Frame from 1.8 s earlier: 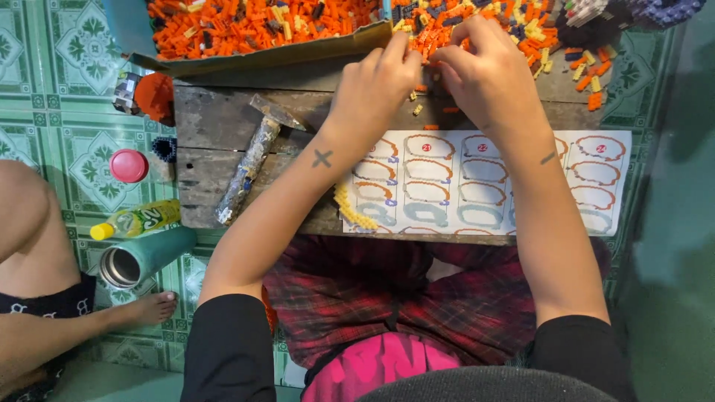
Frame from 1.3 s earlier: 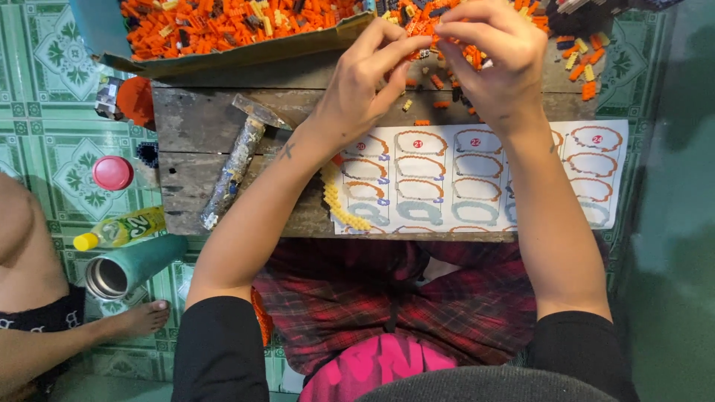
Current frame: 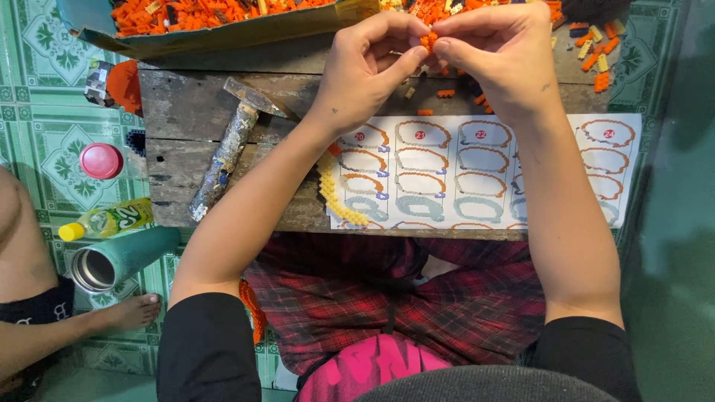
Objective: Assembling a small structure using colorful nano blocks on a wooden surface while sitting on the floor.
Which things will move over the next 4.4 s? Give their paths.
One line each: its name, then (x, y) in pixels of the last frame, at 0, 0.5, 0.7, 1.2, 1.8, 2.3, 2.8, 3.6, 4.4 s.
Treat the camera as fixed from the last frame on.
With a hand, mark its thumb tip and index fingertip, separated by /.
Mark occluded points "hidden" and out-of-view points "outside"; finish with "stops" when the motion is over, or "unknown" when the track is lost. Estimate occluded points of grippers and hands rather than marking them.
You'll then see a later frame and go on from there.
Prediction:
small orange block cluster: (428, 40) (428, 41) (427, 41) (422, 34) hidden hidden hidden hidden (420, 28)
left hand: (422, 58)/(428, 35) (421, 56)/(427, 33) (421, 56)/(427, 35) (426, 54)/(426, 31) (401, 29)/(412, 22) (402, 39)/(406, 34) (397, 30)/(396, 54) (404, 34)/(402, 21) (414, 43)/(412, 25)
right hand: (438, 53)/(438, 28) (438, 51)/(437, 29) (438, 51)/(435, 30) (423, 46)/(429, 27) (395, 87)/(401, 74) (408, 73)/(411, 64) (431, 38)/(443, 31) (448, 23)/(464, 3) (433, 38)/(430, 23)

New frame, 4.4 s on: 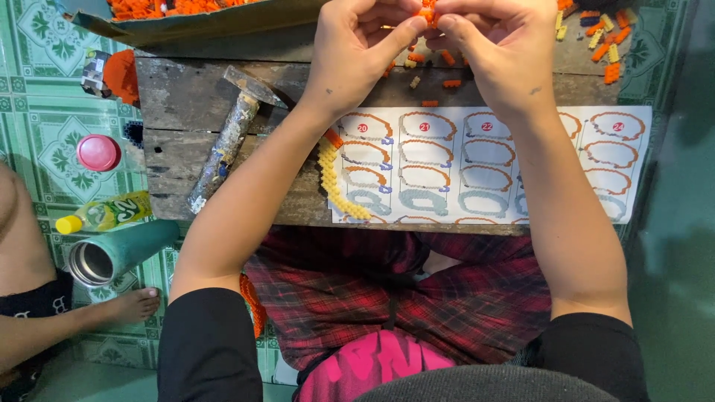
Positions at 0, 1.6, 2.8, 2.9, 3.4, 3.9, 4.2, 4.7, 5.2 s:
curved yellow and orange block strip: (331, 182) (331, 182) (347, 189) (359, 184) (361, 172) (365, 175) (365, 175) (362, 175) (354, 176)
small orange block cluster: (428, 13) hidden (391, 82) (389, 101) (376, 123) (377, 123) (375, 125) (371, 123) (366, 127)
left hand: (422, 30)/(419, 10) (404, 28)/(392, 21) (353, 167)/(342, 123) (365, 164)/(356, 124) (364, 154)/(360, 124) (366, 153)/(363, 126) (366, 154)/(363, 127) (364, 155)/(358, 126) (355, 143)/(354, 127)
right hand: (441, 24)/(439, 8) (438, 26)/(441, 22) (395, 89)/(390, 71) (393, 108)/(391, 90) (385, 125)/(376, 111) (385, 129)/(377, 115) (383, 130)/(377, 117) (378, 131)/(374, 116) (370, 126)/(363, 116)

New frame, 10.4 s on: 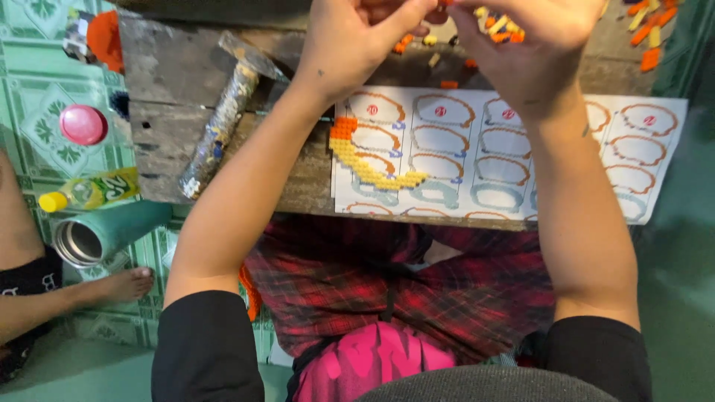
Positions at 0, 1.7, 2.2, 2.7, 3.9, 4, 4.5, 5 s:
curved yellow and orange block strip: (356, 166) (356, 166) (363, 171) (326, 181) (345, 178) stops
small orange block piece: (442, 4) (438, 0) (451, 15) (462, 28) (392, 121) (384, 127) (379, 128) (375, 129)
left hand: (426, 6)/outside (434, 13)/outside (352, 135)/(321, 131) (338, 161)/(326, 128) (357, 144)/(359, 121) stops

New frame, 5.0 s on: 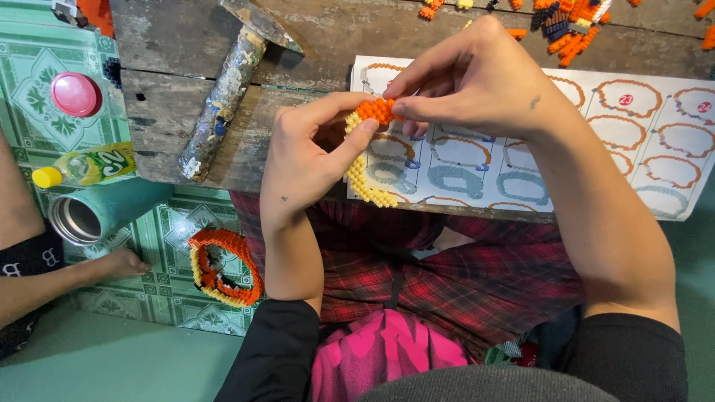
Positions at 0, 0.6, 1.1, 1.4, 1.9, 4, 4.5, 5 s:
small orange block piece: hidden hidden hidden hidden hidden hidden (476, 41) outside
left hand: (370, 127)/(373, 103) (366, 126)/(369, 98) (366, 121)/(368, 98) (370, 121)/(369, 110) (369, 120)/(368, 115) (466, 60)/(462, 43) (460, 44)/(479, 21) outside
right hand: (401, 114)/(393, 97) (393, 112)/(387, 96) (394, 109)/(385, 93) (392, 113)/(383, 94) (387, 119)/(382, 98) unknown

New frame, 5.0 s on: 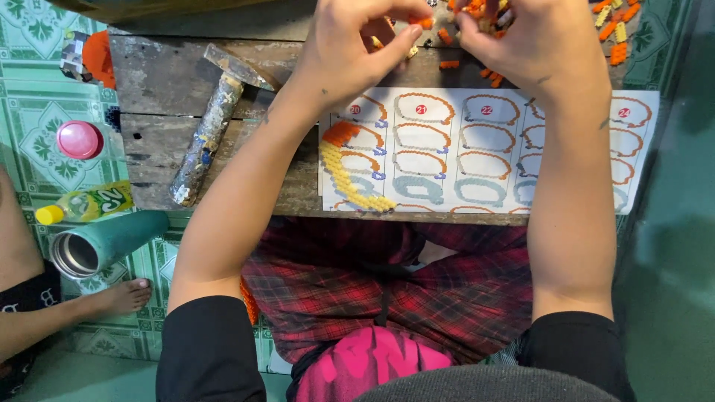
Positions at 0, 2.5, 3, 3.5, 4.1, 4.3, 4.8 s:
curved yellow and orange block strip: (338, 175) (346, 181) (345, 186) (329, 205) (329, 191) (351, 171) (355, 175)
small orange block piece: (423, 22) (433, 51) (410, 92) (411, 83) (404, 81) (392, 87) (367, 127)
left hand: (414, 36)/(426, 15) (353, 154)/(336, 123) (326, 173)/(334, 154) (322, 174)/(329, 147) (328, 154)/(330, 145) (356, 144)/(362, 126) (364, 146)/(368, 136)
right hand: (464, 18)/outside (426, 57)/(427, 42) (414, 95)/(411, 86) (417, 86)/(411, 75) (412, 89)/(404, 75) (401, 99)/(394, 81) (384, 128)/(375, 120)

